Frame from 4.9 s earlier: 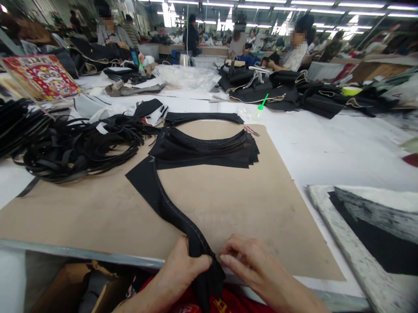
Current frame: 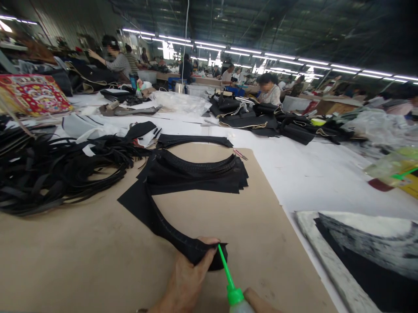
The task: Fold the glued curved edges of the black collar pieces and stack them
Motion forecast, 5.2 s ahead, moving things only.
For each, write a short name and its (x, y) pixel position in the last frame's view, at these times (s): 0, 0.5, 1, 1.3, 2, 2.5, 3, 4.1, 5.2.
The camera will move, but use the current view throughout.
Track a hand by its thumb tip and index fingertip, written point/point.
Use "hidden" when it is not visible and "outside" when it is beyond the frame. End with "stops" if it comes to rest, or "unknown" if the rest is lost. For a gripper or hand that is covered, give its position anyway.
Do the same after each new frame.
left hand: (217, 245)/(214, 243) (217, 244)/(209, 238) (211, 246)/(203, 232) (212, 249)/(204, 237) (209, 258)/(203, 243) (210, 262)/(205, 245) (210, 262)/(207, 248) (213, 272)/(212, 259) (218, 271)/(216, 258)

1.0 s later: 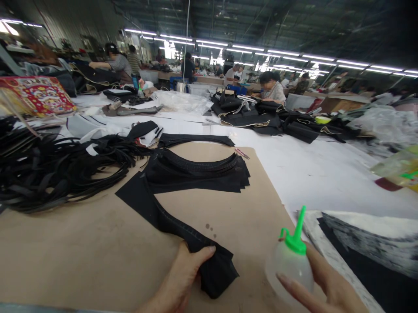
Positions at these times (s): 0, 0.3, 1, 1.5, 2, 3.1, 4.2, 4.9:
left hand: (211, 244)/(204, 231) (213, 247)/(204, 236) (210, 256)/(204, 241) (210, 260)/(205, 243) (210, 260)/(208, 246) (214, 270)/(213, 257) (218, 269)/(217, 256) (213, 263)/(204, 248)

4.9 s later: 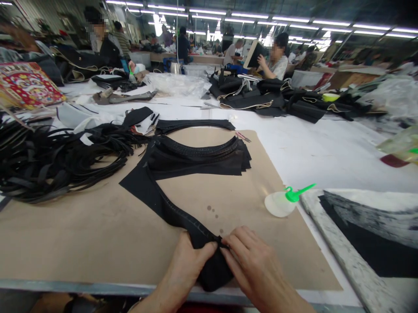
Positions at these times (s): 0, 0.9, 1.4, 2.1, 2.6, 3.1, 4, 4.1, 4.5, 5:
black curved collar piece: (171, 215) (171, 215) (171, 213) (174, 229) (173, 228) (171, 226) stops
left hand: (215, 240)/(206, 227) (214, 240)/(206, 228) (216, 239)/(214, 227) (210, 271)/(201, 291) (212, 259)/(222, 248) (210, 255)/(222, 251) (211, 249)/(224, 242) (211, 247)/(225, 242) (212, 247)/(227, 242) (212, 245)/(227, 238)
right hand: (229, 249)/(223, 252) (229, 245)/(226, 253) (226, 251)/(220, 234) (239, 257)/(228, 243) (241, 252)/(228, 247) (232, 249)/(225, 244) (231, 241)/(226, 245) (232, 242)/(226, 245) (235, 247)/(225, 245) (235, 250)/(223, 240)

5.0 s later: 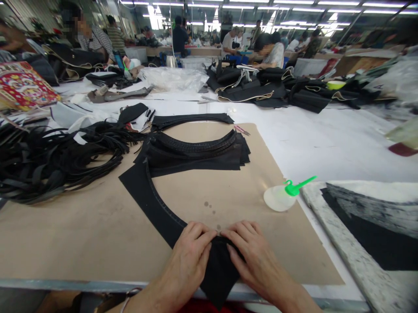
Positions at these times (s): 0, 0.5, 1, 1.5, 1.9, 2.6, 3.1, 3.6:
left hand: (208, 241)/(223, 234) (207, 241)/(225, 242) (206, 240)/(221, 236) (206, 244)/(222, 240) (211, 254)/(221, 245) (209, 245)/(223, 238) (211, 246)/(228, 239) (215, 255)/(227, 241)
right hand: (232, 245)/(219, 236) (236, 246)/(218, 240) (234, 246)/(218, 241) (236, 247)/(219, 240) (232, 249)/(219, 243) (238, 251)/(220, 234) (241, 252)/(222, 238) (249, 258)/(226, 239)

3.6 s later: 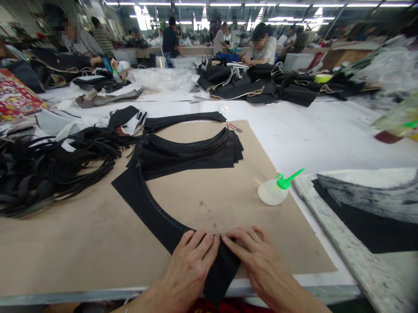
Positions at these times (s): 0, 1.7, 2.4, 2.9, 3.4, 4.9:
black curved collar piece: (163, 226) (197, 197) (164, 159) (222, 153) stops
glue bottle with green nozzle: (274, 190) (274, 190) (274, 190) (274, 190) (284, 164) (288, 146)
black collar piece with glue-coated edge: (367, 210) (367, 210) (367, 210) (387, 215) (385, 213) outside
left hand: (211, 253)/(223, 238) (123, 179)/(122, 181) (175, 177)/(180, 169) unknown
right hand: (245, 253)/(221, 237) (247, 181)/(241, 168) (222, 183)/(213, 172) (387, 218)/(370, 207) (377, 215)/(364, 211) unknown

